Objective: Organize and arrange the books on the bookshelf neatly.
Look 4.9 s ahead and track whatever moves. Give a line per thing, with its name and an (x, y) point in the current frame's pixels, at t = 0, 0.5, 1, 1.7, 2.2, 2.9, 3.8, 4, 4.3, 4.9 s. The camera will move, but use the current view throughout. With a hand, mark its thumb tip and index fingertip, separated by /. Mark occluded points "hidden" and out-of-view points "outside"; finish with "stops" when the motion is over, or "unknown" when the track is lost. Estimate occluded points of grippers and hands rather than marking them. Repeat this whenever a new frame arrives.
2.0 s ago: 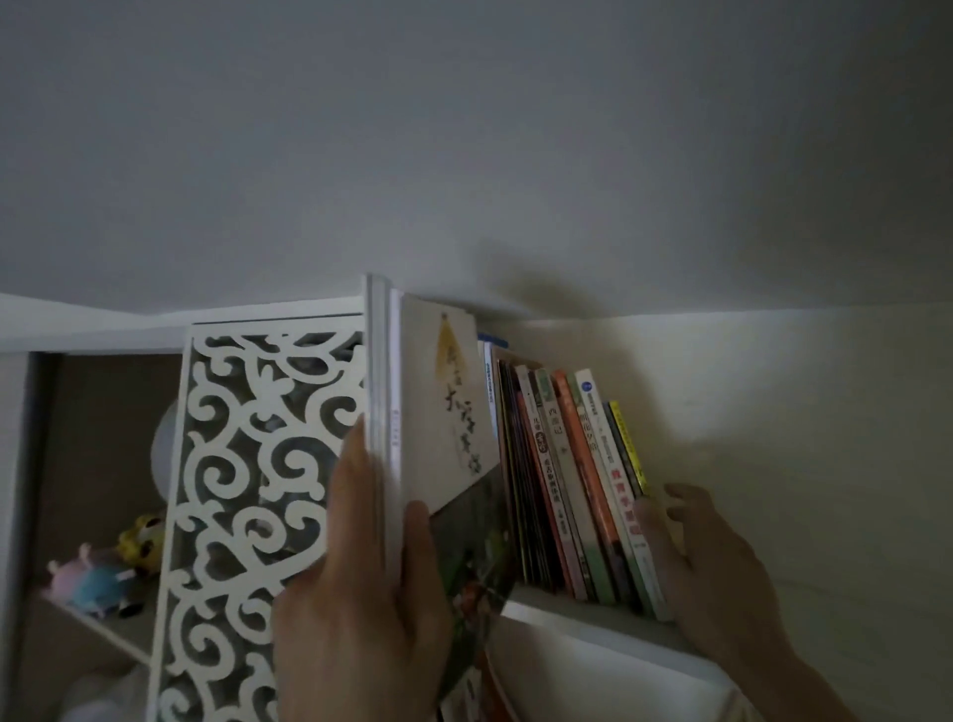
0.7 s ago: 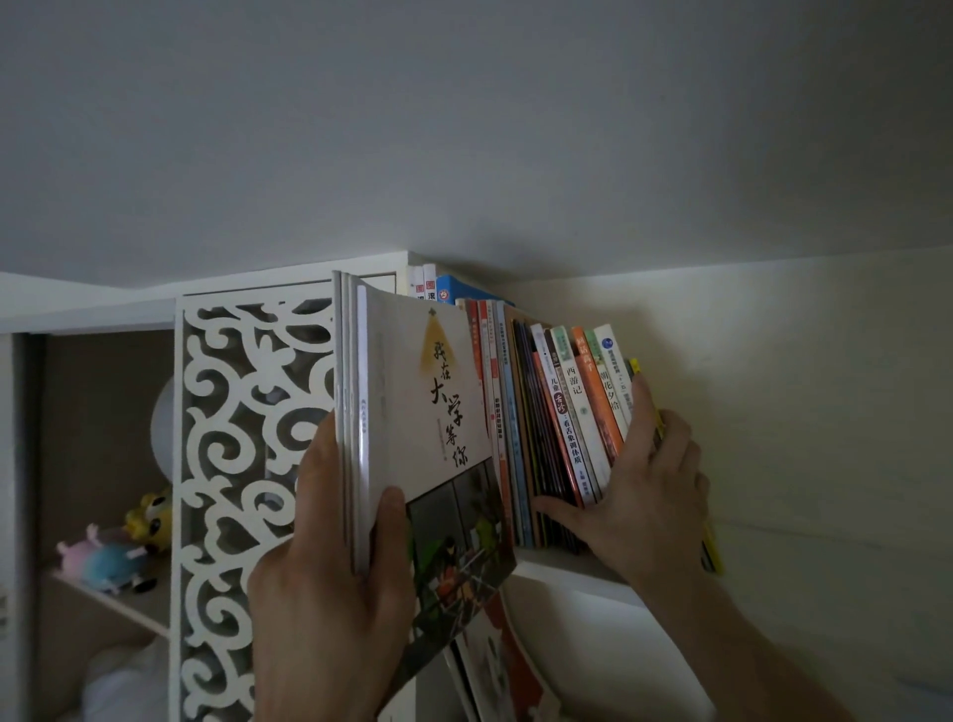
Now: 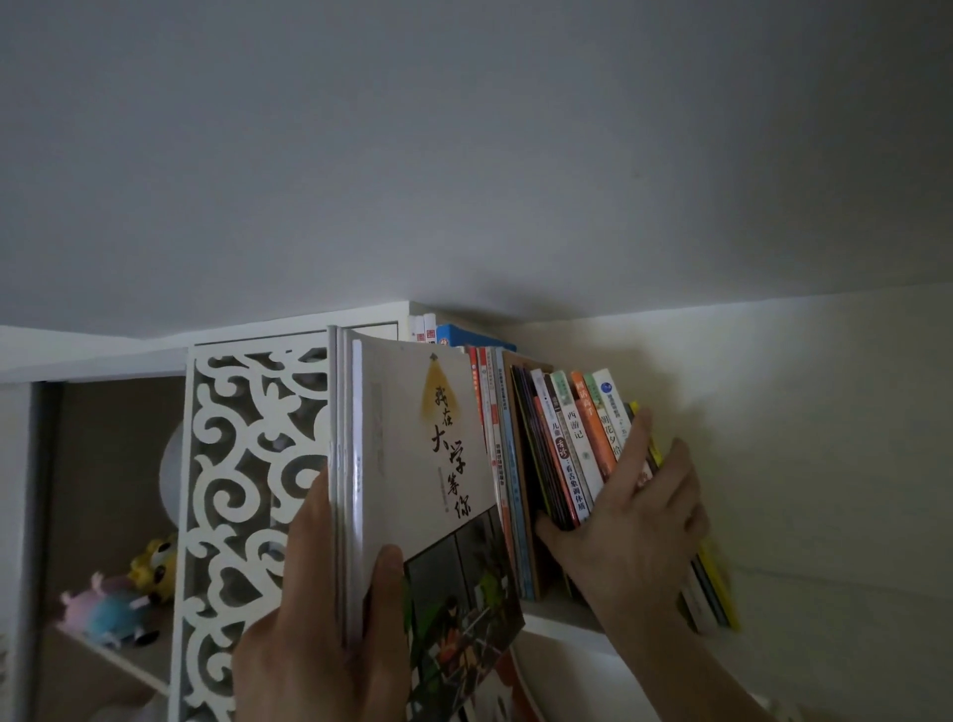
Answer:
stack of white magazines with calligraphy cover: (417, 521) (538, 460) (554, 440) (526, 449) (520, 433) (541, 465) stops
bunch of upright books with orange and white spines: (603, 462) (698, 457) (703, 447) (607, 453) (603, 464) (612, 475) (657, 468) (649, 471) (625, 478) (751, 462)
thin red children's encyclopedia books: (554, 454) (664, 442) (673, 434) (572, 448) (562, 459) (562, 449) (553, 439) (548, 489) (487, 503) (651, 419)
left hand: (415, 559)/(362, 467) (515, 475)/(471, 399) (572, 466)/(523, 406) (569, 519)/(518, 453) (552, 538)/(531, 468) (586, 551)/(573, 473) (592, 510)/(556, 452) (577, 508)/(519, 469) (464, 488)/(480, 452) (673, 458)/(635, 401)
right hand: (527, 520)/(649, 421) (631, 506)/(764, 411) (627, 481)/(783, 407) (535, 506)/(656, 421) (546, 506)/(660, 435) (574, 542)/(671, 493) (623, 528)/(709, 477) (615, 531)/(700, 485) (622, 498)/(662, 479) (725, 501)/(789, 508)

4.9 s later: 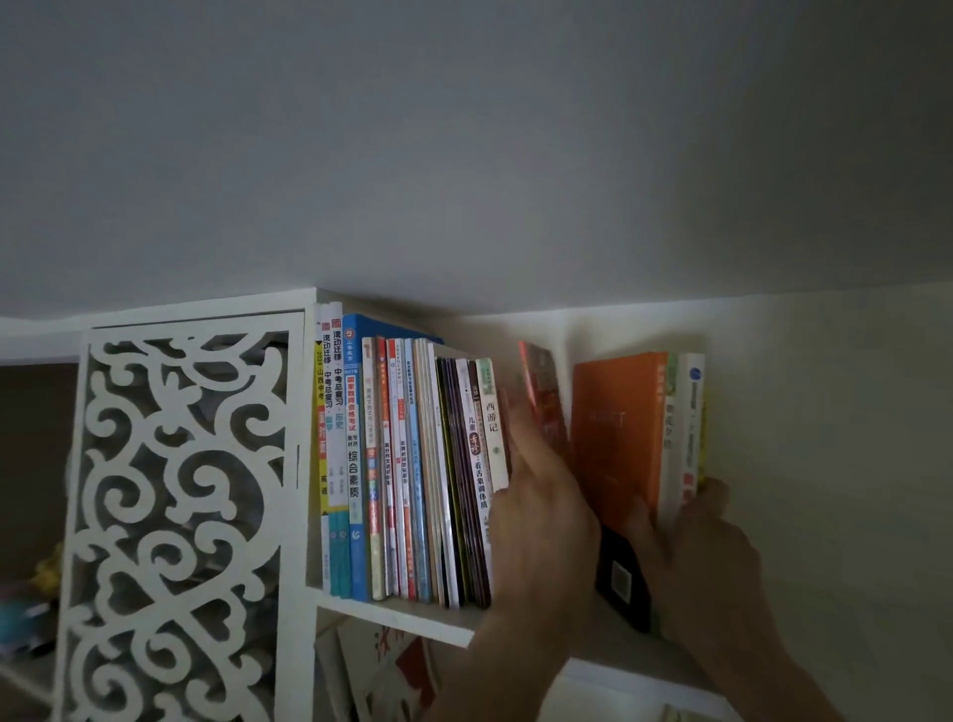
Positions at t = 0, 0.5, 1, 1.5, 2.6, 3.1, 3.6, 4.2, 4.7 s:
bunch of upright books with orange and white spines: (640, 462) (635, 463) (627, 463) (515, 473) (485, 453) stops
thin red children's encyclopedia books: (545, 417) (543, 431) (542, 444) (422, 447) (569, 485) (570, 484) (573, 458) (583, 454) (584, 455)
left hand: (566, 457)/(529, 398) (551, 452)/(524, 398) (582, 489)/(536, 453) (427, 498)/(375, 437) (560, 555)/(534, 470) (526, 561)/(518, 480) (480, 508)/(465, 431) (491, 523)/(478, 440) (451, 500)/(427, 431)
right hand: (622, 500)/(680, 506) (613, 504)/(667, 504) (603, 505)/(654, 498) (525, 514)/(551, 457) (569, 600)/(576, 512) (533, 539)/(562, 481) (508, 492)/(562, 443) (518, 485)/(560, 444) (484, 510)/(566, 434)

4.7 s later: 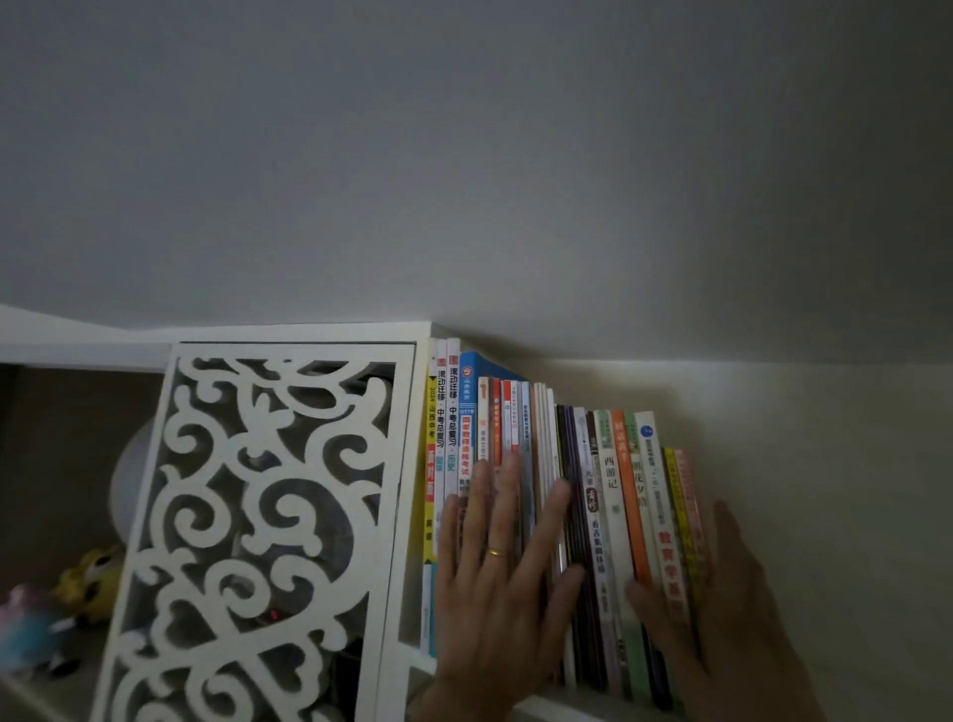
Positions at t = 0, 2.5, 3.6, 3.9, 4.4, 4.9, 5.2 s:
bunch of upright books with orange and white spines: (631, 536) (631, 536) (694, 518) (760, 528) (706, 508) (681, 508) (656, 523)
thin red children's encyclopedia books: (694, 521) (664, 471) (738, 502) (800, 496) (752, 492) (738, 487) (713, 498)
magazine with white horse cover: hidden hidden (491, 623) (598, 549) (593, 480) (564, 468) (568, 458)

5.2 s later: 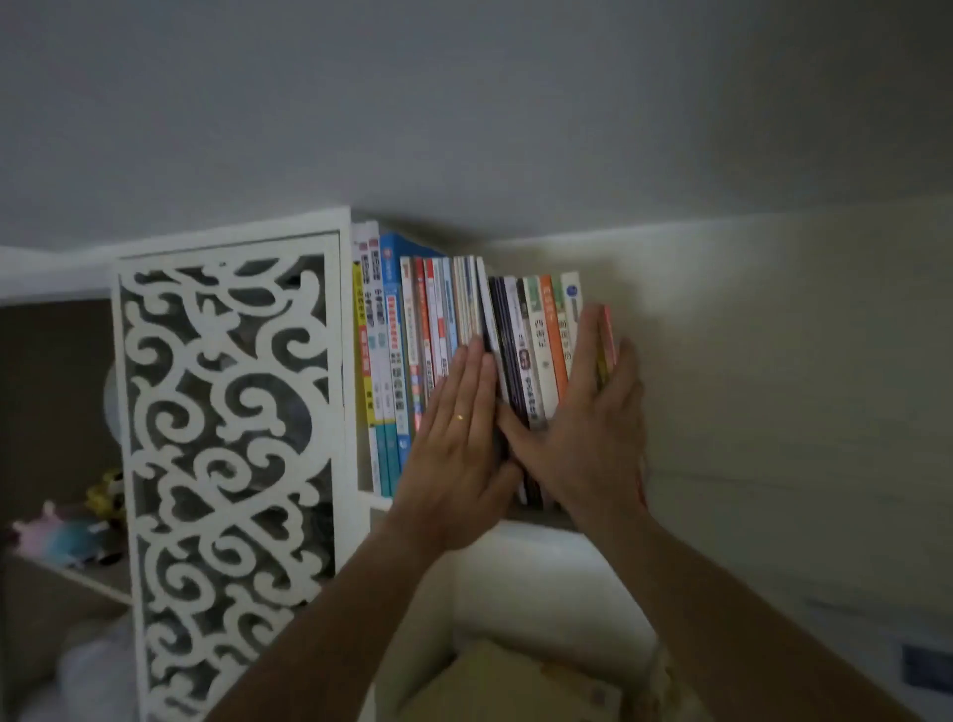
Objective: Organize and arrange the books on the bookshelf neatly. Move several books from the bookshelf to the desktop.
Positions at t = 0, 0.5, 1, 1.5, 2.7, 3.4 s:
bunch of upright books with orange and white spines: (551, 365) (561, 398) stops
thin red children's encyclopedia books: (609, 342) (628, 424) stops
magazine with white horse cover: (479, 320) (496, 424) stops
stack of textbooks with orange and white cover: (514, 688) (514, 688) outside (516, 719) outside outside
left hand: (515, 438)/(487, 361) (505, 690)/(499, 607) outside/(512, 718) outside/(529, 718) outside outside
right hand: (491, 404)/(597, 313) (554, 691)/(565, 614) outside outside outside outside

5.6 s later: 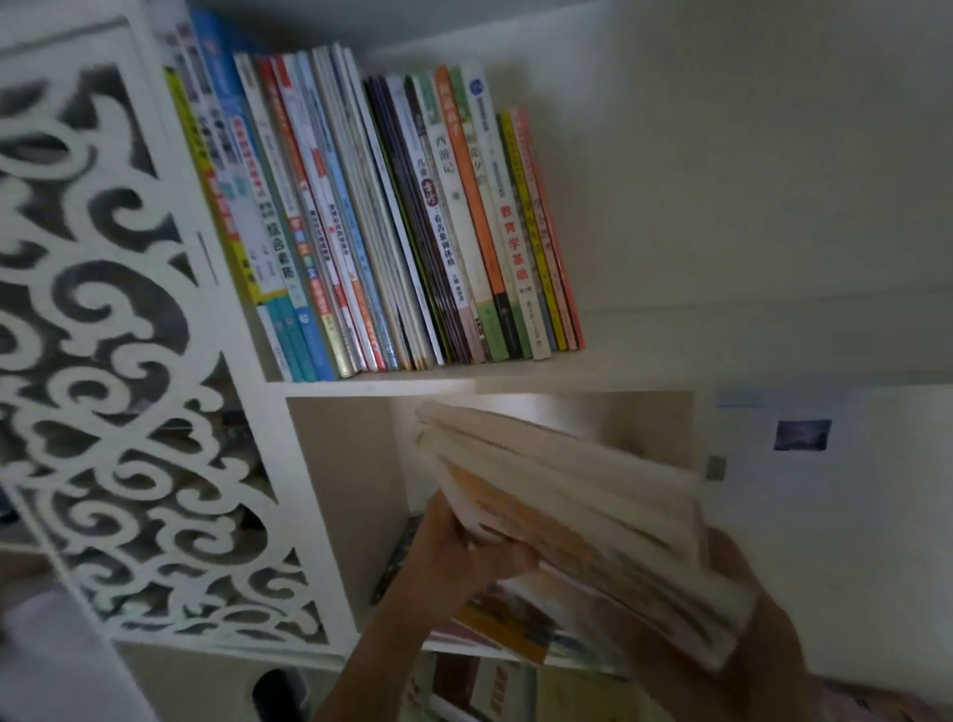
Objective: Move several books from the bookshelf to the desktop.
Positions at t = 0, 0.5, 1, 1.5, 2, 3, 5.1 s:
stack of textbooks with orange and white cover: hidden hidden (792, 195) (746, 189) (635, 194) (592, 192) (553, 226)

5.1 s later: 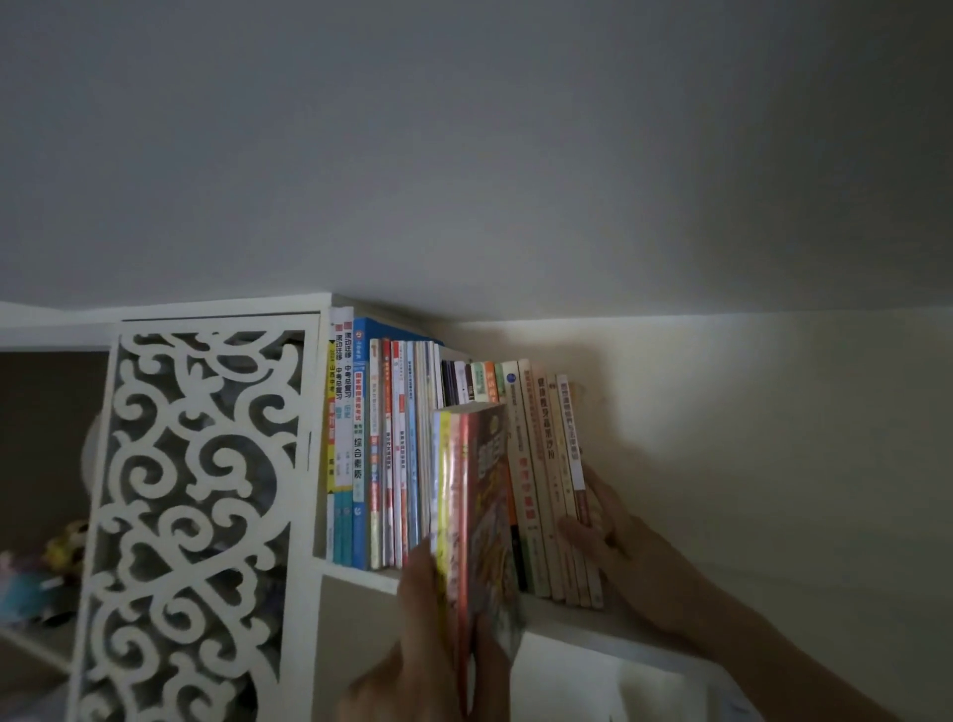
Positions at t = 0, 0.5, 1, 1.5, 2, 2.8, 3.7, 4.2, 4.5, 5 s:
thin red children's encyclopedia books: hidden (554, 475) (639, 475) (602, 485) (604, 484) (608, 536) (608, 536) (608, 536) (608, 536) hidden
stack of textbooks with orange and white cover: (557, 484) (558, 469) (559, 451) (559, 451) (559, 451) (559, 451) (559, 451) (559, 451) (559, 451) hidden
right hand: (560, 513)/(575, 450) (675, 469)/(663, 480) (628, 563)/(639, 508) (591, 548)/(604, 490) (588, 574)/(606, 518) outside outside outside outside unknown

